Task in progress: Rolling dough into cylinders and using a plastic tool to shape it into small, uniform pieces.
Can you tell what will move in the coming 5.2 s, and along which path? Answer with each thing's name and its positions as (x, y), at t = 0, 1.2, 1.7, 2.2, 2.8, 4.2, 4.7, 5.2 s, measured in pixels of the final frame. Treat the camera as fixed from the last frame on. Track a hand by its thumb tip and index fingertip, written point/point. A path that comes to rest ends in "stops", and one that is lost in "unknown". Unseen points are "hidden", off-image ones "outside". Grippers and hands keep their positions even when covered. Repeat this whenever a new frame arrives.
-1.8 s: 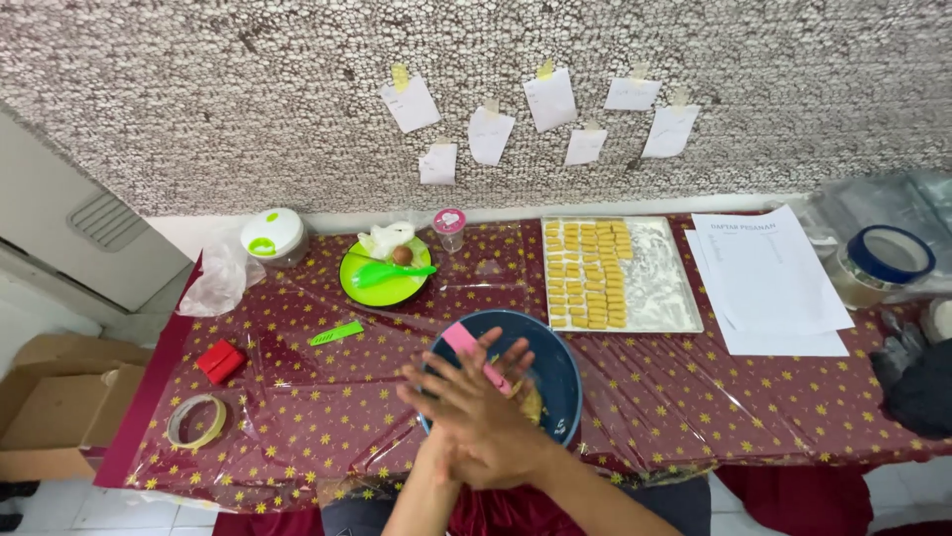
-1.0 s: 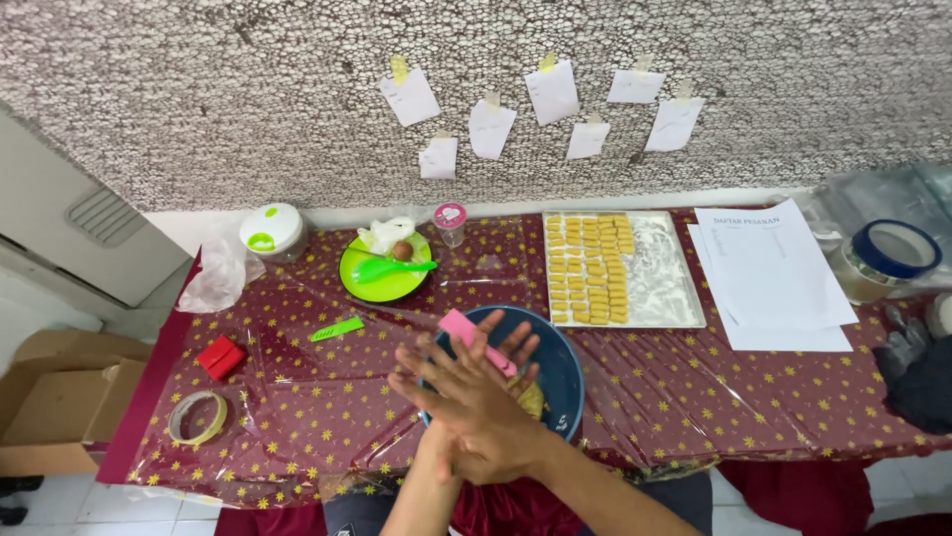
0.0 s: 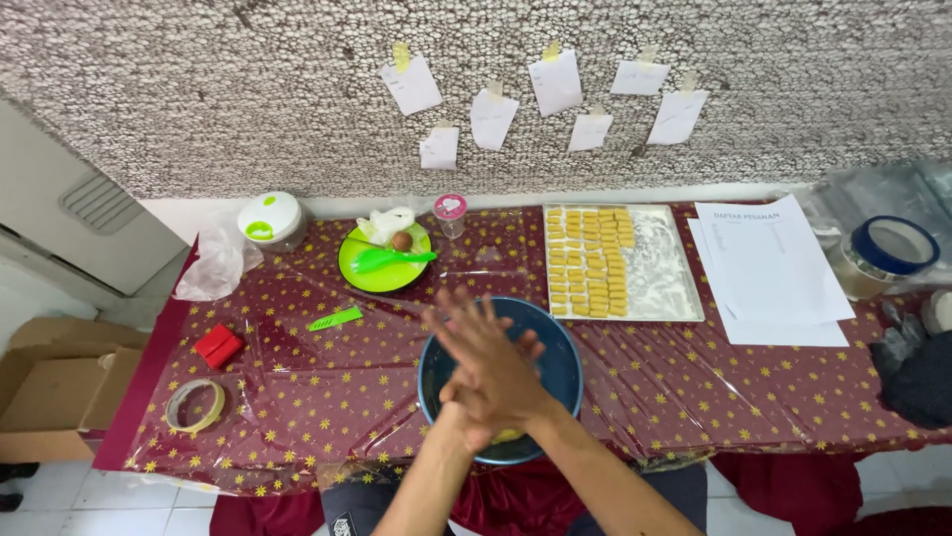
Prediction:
pink ridged plastic shaping tool: hidden hidden (471, 351) hidden hidden (457, 337) (487, 348) (464, 351)
left hand: (478, 346)/(506, 321) (434, 382)/(483, 337) (438, 351)/(438, 296) (475, 357)/(516, 335) (472, 352)/(514, 337) (453, 347)/(495, 321) (454, 335)/(459, 306) (465, 338)/(498, 332)
right hand: (439, 411)/(416, 330) (441, 417)/(415, 342) (436, 455)/(401, 375) (437, 434)/(401, 371) (436, 442)/(401, 373) (444, 441)/(414, 355) (436, 432)/(409, 350) (493, 345)/(471, 304)

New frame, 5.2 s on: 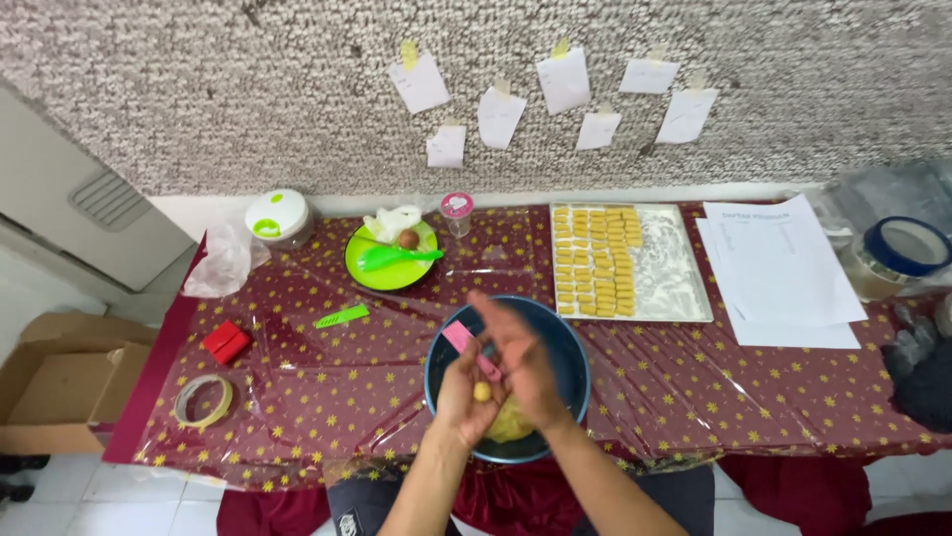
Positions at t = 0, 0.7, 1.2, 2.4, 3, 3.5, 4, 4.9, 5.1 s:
pink ridged plastic shaping tool: (472, 350) (484, 340) (498, 336) (504, 341) stops
small piece of yellow dough: (482, 392) (523, 337) (499, 350) stops
left hand: (473, 336)/(505, 331) (474, 346)/(484, 352) (488, 356)/(507, 347) (495, 352)/(509, 360) (510, 360)/(520, 361) (514, 363)/(524, 355) (505, 357)/(519, 355) (496, 352)/(515, 355) (497, 351)/(516, 360)
right hand: (501, 344)/(479, 303) (519, 350)/(517, 333) (501, 360)/(493, 344) (502, 355)/(499, 317) (505, 347)/(504, 320) (506, 347)/(506, 323) (511, 342)/(506, 325) (504, 351)/(500, 320) (505, 348)/(500, 320)

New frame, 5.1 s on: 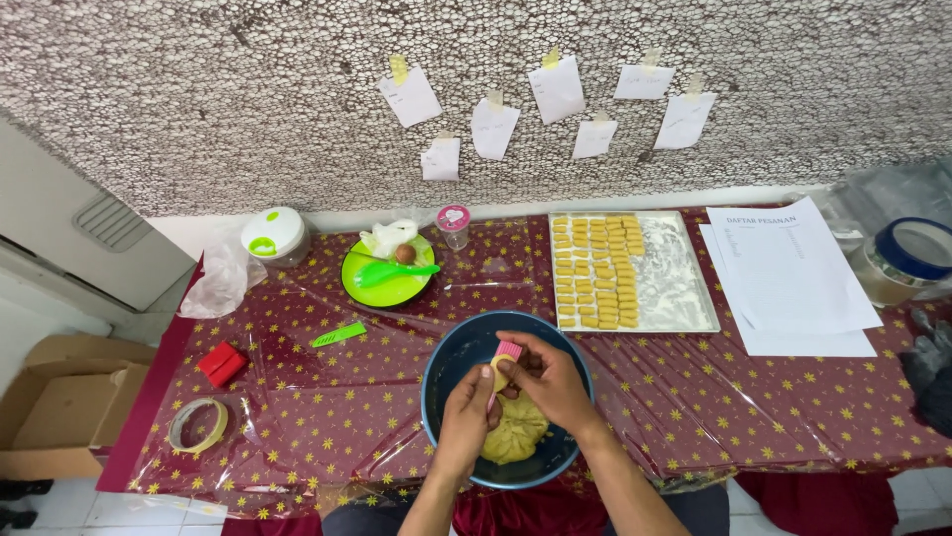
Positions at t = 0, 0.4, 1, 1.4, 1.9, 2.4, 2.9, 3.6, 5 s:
left hand: (492, 369)/(512, 378) (504, 378)/(516, 371) (482, 372)/(485, 360) (486, 373)/(490, 363) (497, 375)/(494, 365) (484, 376)/(493, 363) (495, 380)/(502, 370) stops

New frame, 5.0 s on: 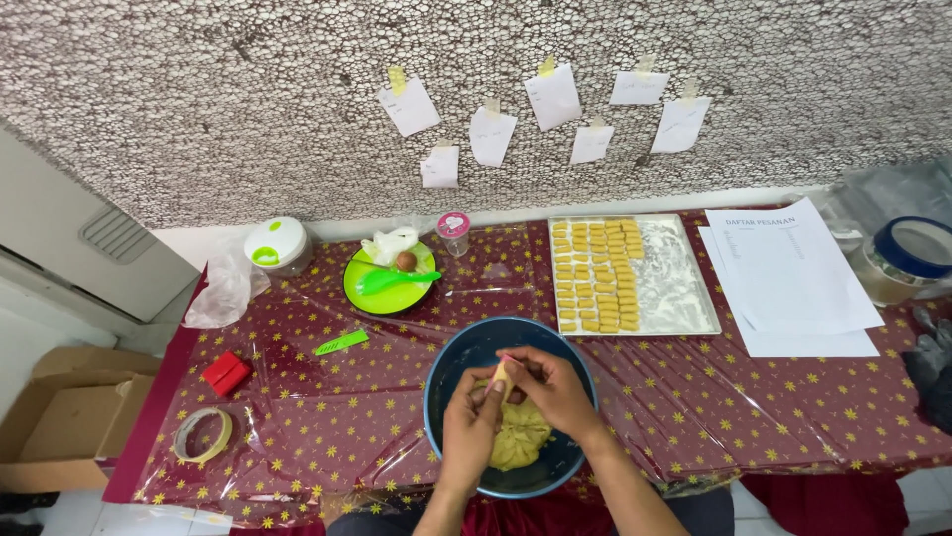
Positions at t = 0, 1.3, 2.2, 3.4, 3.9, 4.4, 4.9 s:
right hand: (505, 374)/(494, 355) (502, 374)/(492, 363) (505, 374)/(495, 356) (505, 374)/(504, 380) stops

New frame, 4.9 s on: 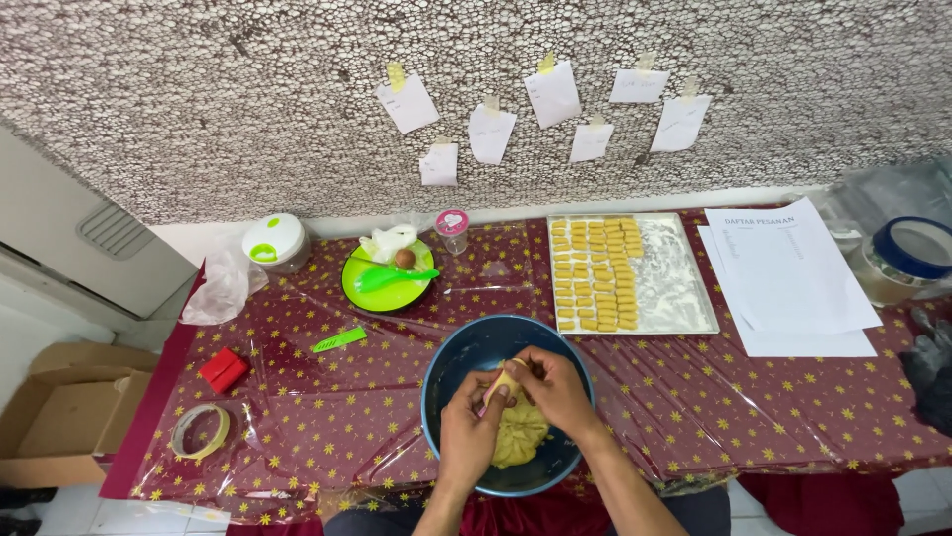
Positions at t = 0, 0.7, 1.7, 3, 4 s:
left hand: (505, 386)/(509, 382) (492, 379)/(494, 370) (486, 379)/(495, 359) (494, 381)/(504, 361) (493, 380)/(510, 368)
right hand: (506, 365)/(507, 381) (506, 372)/(505, 368) (505, 367)/(501, 361) (501, 362)/(500, 363) (495, 368)/(497, 371)

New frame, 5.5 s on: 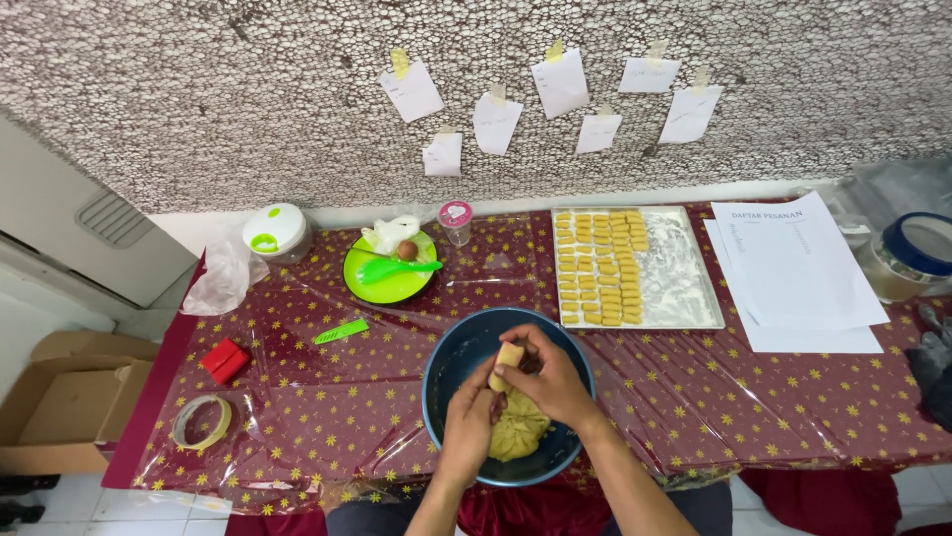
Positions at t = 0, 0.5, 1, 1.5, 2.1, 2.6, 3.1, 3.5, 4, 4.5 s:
right hand: (496, 368)/(497, 344) (505, 353)/(501, 339) (499, 366)/(500, 335) (510, 352)/(500, 338) (517, 343)/(500, 350) (517, 345)/(504, 350) (488, 383)/(492, 330) (489, 382)/(494, 333) (496, 369)/(498, 334) (500, 362)/(502, 335)

